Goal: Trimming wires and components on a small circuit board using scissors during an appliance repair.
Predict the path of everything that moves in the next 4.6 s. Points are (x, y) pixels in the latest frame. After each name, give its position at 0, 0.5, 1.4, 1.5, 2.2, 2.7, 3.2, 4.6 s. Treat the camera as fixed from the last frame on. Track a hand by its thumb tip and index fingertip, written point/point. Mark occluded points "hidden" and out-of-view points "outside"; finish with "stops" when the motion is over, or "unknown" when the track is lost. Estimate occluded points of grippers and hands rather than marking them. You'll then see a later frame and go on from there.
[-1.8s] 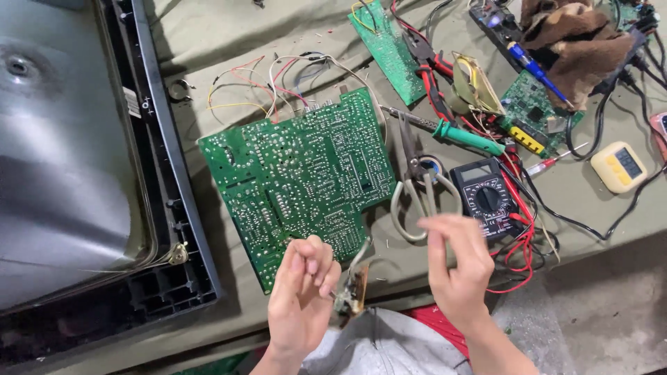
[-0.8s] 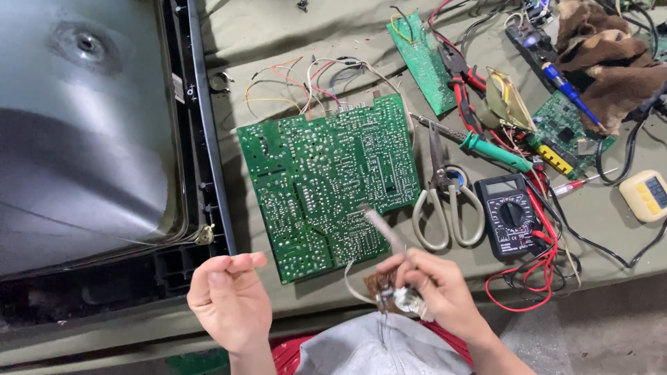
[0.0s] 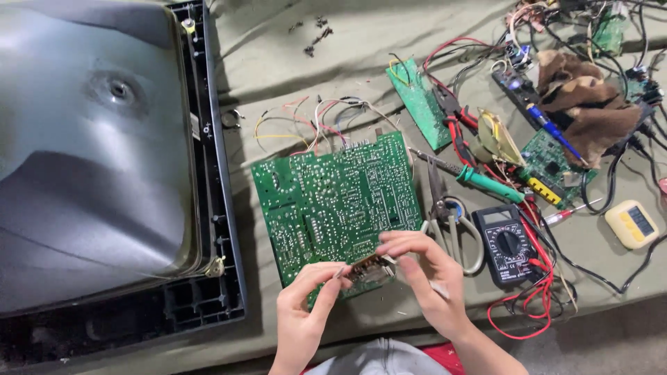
small brown circuit board with white socket and ribbon cable: (370, 269) (362, 263) (362, 264) (356, 264) (361, 256) (360, 258) (363, 260) (353, 267)
left hand: (339, 279)/(349, 272) (371, 269)/(356, 243) (353, 256)/(346, 245) (351, 254)/(345, 243) (349, 252)/(347, 253) (347, 261)/(351, 253) (352, 272)/(353, 254) (341, 261)/(334, 270)
right hand: (405, 256)/(390, 256) (362, 253)/(365, 217) (363, 261)/(358, 245) (364, 257)/(359, 244) (367, 252)/(359, 251) (365, 248)/(362, 249) (366, 250)/(364, 252) (359, 262)/(350, 256)

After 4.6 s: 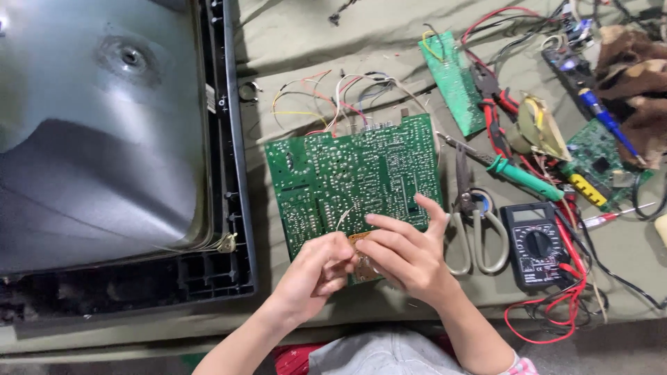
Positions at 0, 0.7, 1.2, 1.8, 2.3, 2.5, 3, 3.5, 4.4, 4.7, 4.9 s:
small brown circuit board with white socket and ribbon cable: (364, 258) (369, 258) (368, 255) (369, 259) (372, 259) (370, 260) (372, 261) (377, 261) stops
left hand: (351, 250)/(344, 259) (356, 253)/(358, 246) (355, 249)/(362, 254) (360, 251)/(356, 241) (348, 254)/(349, 242) (355, 254)/(359, 246) (356, 243)/(357, 251) (361, 250)/(367, 239) (346, 251)/(361, 241) (372, 258)/(371, 248) (375, 260)/(379, 246)
right hand: (369, 256)/(361, 248) (375, 235)/(370, 240) (371, 245)/(365, 239) (375, 248)/(369, 238) (377, 238)/(374, 235) (374, 240)/(371, 238) (374, 240)/(366, 239) (382, 230)/(377, 231) (396, 227)/(384, 229) (405, 227)/(382, 234) (398, 224)/(380, 233)

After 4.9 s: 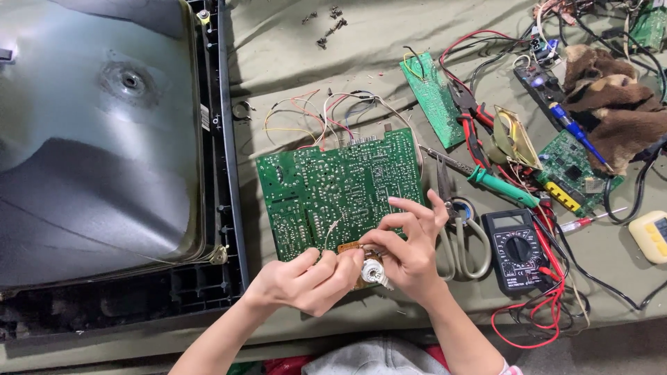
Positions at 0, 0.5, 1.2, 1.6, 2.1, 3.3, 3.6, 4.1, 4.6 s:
left hand: (359, 265)/(362, 252) (354, 242)/(351, 252) (357, 249)/(357, 249) (362, 249)/(357, 245) (353, 258)/(354, 248) (348, 260)/(362, 250) (357, 249)/(359, 246) (357, 250)/(357, 264) (363, 258)/(362, 250)
right hand: (382, 231)/(365, 240) (372, 243)/(360, 240) (387, 239)/(365, 247) (377, 245)/(369, 246) (390, 243)/(369, 243) (378, 244)/(371, 247) (372, 246)/(369, 248) (387, 251)/(368, 242) (392, 240)/(370, 243)

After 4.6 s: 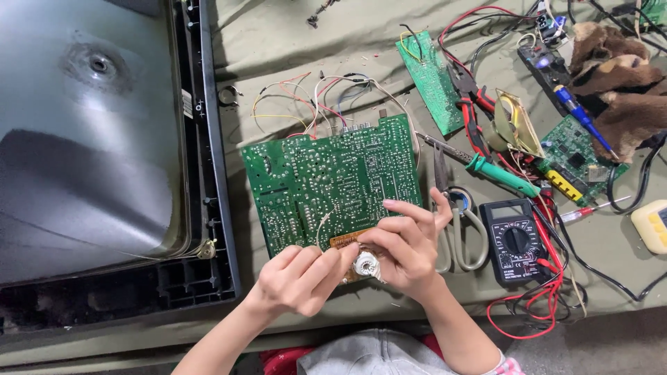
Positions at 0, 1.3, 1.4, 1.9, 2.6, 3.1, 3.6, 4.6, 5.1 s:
left hand: (354, 256)/(353, 248) (346, 252)/(346, 244) (346, 249)/(346, 244) (347, 257)/(348, 246) (345, 253)/(342, 246) (349, 251)/(344, 258) (348, 252)/(349, 260) (342, 250)/(341, 255) (344, 251)/(343, 242)
right hand: (385, 236)/(363, 238) (380, 235)/(361, 244) (374, 241)/(360, 242) (382, 239)/(361, 241) (378, 237)/(359, 241) (379, 239)/(358, 244) (376, 236)/(360, 242) (368, 251)/(349, 241) (368, 248)/(355, 239)

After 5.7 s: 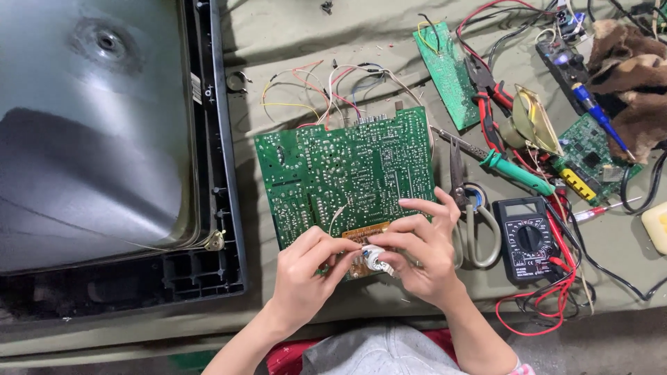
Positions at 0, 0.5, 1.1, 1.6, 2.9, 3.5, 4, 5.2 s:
grey-handled scissors: (462, 202) (462, 202) (462, 202) (462, 202) (462, 202) (462, 202) (462, 202) (461, 232)
small brown circuit board with white socket and ribbon cable: (368, 251) (365, 249) (370, 252) (369, 255) (373, 254) (375, 251) (378, 255) (324, 242)
left hand: (356, 251)/(355, 249) (351, 252)/(353, 252) (340, 216)/(337, 210) (348, 246)/(347, 240) (356, 256)/(354, 255) (370, 274)/(347, 265) (363, 263)/(362, 267) (302, 236)/(307, 233)
right hand: (384, 255)/(373, 239) (370, 250)/(369, 245) (386, 220)/(387, 212) (379, 211)/(366, 192) (372, 247)/(371, 247) (365, 262)/(362, 260) (370, 255)/(369, 254) (450, 264)/(481, 225)

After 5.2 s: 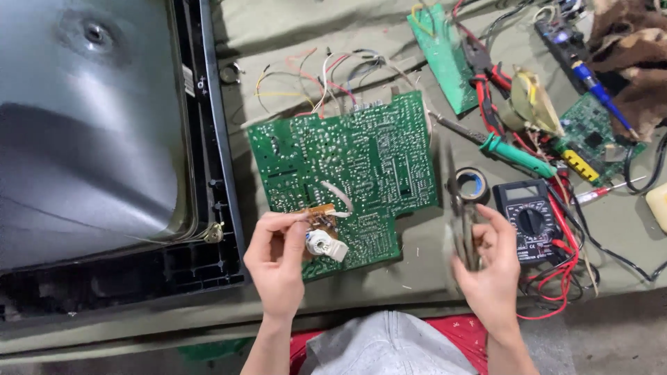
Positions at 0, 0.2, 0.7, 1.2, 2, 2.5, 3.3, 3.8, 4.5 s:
grey-handled scissors: (460, 217) (419, 298) (376, 299) (373, 291) (379, 296) (397, 273) (390, 299) (390, 300) (384, 292)
small brown circuit board with white socket and ribbon cable: (320, 229) (320, 230) (312, 225) (310, 226) (332, 239) (331, 245) stops
left hand: (298, 224)/(303, 221) (316, 235)/(319, 237) (323, 245)/(317, 259) (334, 251)/(328, 262) (343, 251)/(337, 262) (334, 240)/(337, 244) (335, 250)/(327, 243) (328, 249)/(323, 240) (323, 247)/(325, 248)
right hand: (450, 249)/(479, 209) (408, 327)/(396, 278) (400, 349)/(353, 273) (374, 351)/(356, 254) (381, 325)/(351, 268) (375, 284)/(373, 264) (388, 329)/(375, 290) (364, 320)/(373, 280) (359, 319)/(374, 282)

